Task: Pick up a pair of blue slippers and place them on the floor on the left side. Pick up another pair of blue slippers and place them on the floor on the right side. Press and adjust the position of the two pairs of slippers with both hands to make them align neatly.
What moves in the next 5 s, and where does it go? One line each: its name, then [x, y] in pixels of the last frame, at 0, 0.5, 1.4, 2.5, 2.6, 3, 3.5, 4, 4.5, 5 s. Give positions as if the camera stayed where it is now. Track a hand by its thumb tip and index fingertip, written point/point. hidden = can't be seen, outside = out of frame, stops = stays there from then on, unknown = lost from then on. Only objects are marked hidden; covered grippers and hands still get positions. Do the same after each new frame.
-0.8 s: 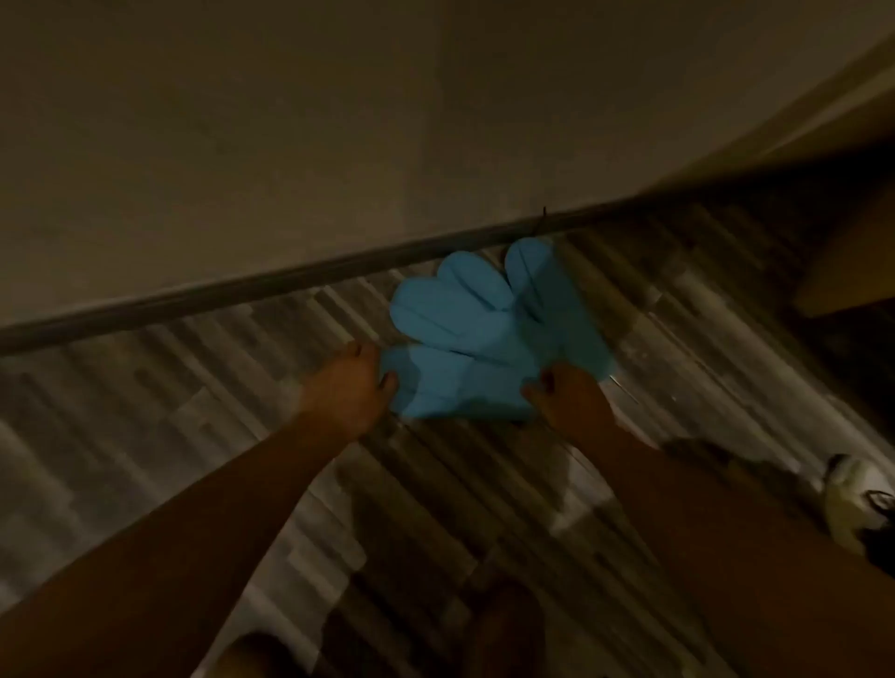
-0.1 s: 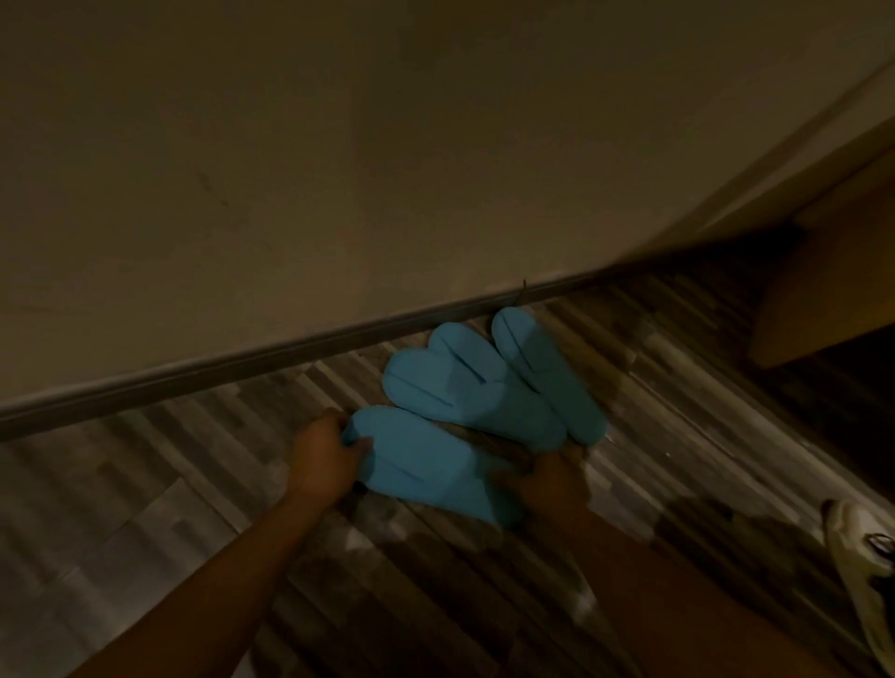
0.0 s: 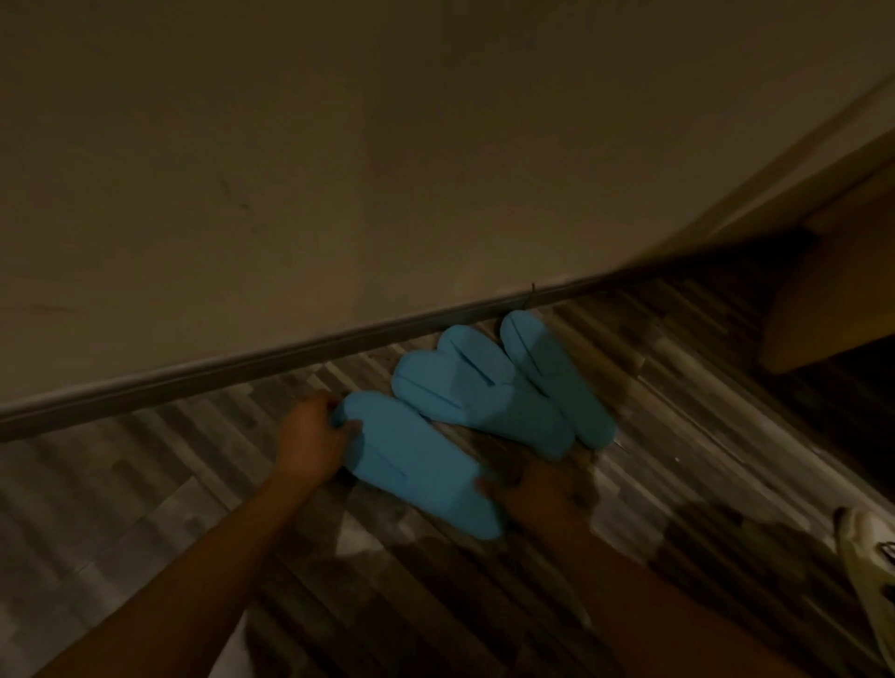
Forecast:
blue slipper: [420, 464] [343, 458] stops
blue slipper: [482, 404] [482, 404] [479, 400] [416, 432] stops
blue slipper: [499, 376] [499, 376] [499, 376] [499, 376] [499, 376] [499, 376] [519, 387] stops
left hand: [358, 421]/[341, 406] [303, 386]/[281, 371] [413, 373]/[399, 378] [380, 386]/[368, 362] [379, 388]/[367, 364] [424, 338]/[410, 319] [534, 402]/[489, 355] [551, 423]/[503, 355] [539, 438]/[517, 358] [538, 437]/[517, 360]
right hand: [474, 481]/[486, 464] [372, 501]/[405, 508] [536, 412]/[566, 416] [434, 484]/[468, 510] [439, 484]/[476, 507] [570, 419]/[607, 430] [585, 401]/[573, 366] [583, 432]/[547, 359] [573, 434]/[553, 363] [564, 436]/[553, 362]

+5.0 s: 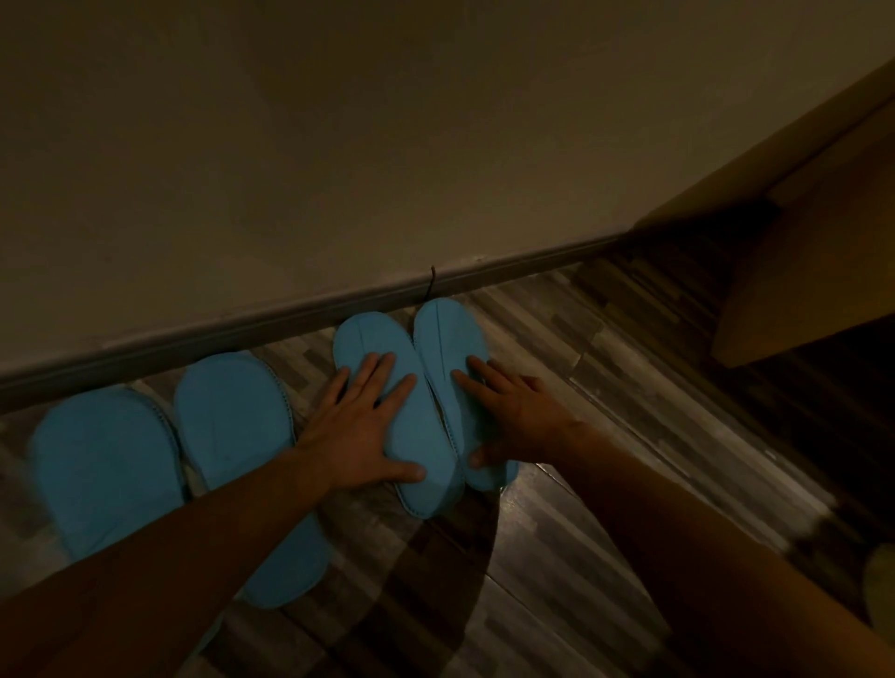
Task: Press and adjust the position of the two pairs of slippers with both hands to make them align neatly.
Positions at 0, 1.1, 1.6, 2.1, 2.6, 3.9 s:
blue slipper: [123, 517] [123, 517] [129, 535] [143, 522] [145, 513] [126, 529]
blue slipper: [249, 470] [249, 470] [255, 481] [241, 482] [239, 483] [220, 495]
left hand: [427, 471]/[409, 367] [420, 469]/[410, 367] [200, 538]/[189, 398] [160, 633]/[107, 484] [150, 628]/[116, 472] [130, 609]/[95, 465]
right hand: [468, 463]/[459, 368] [470, 458]/[456, 361] [288, 537]/[257, 410] [241, 594]/[214, 445] [222, 600]/[213, 446] [183, 595]/[198, 434]

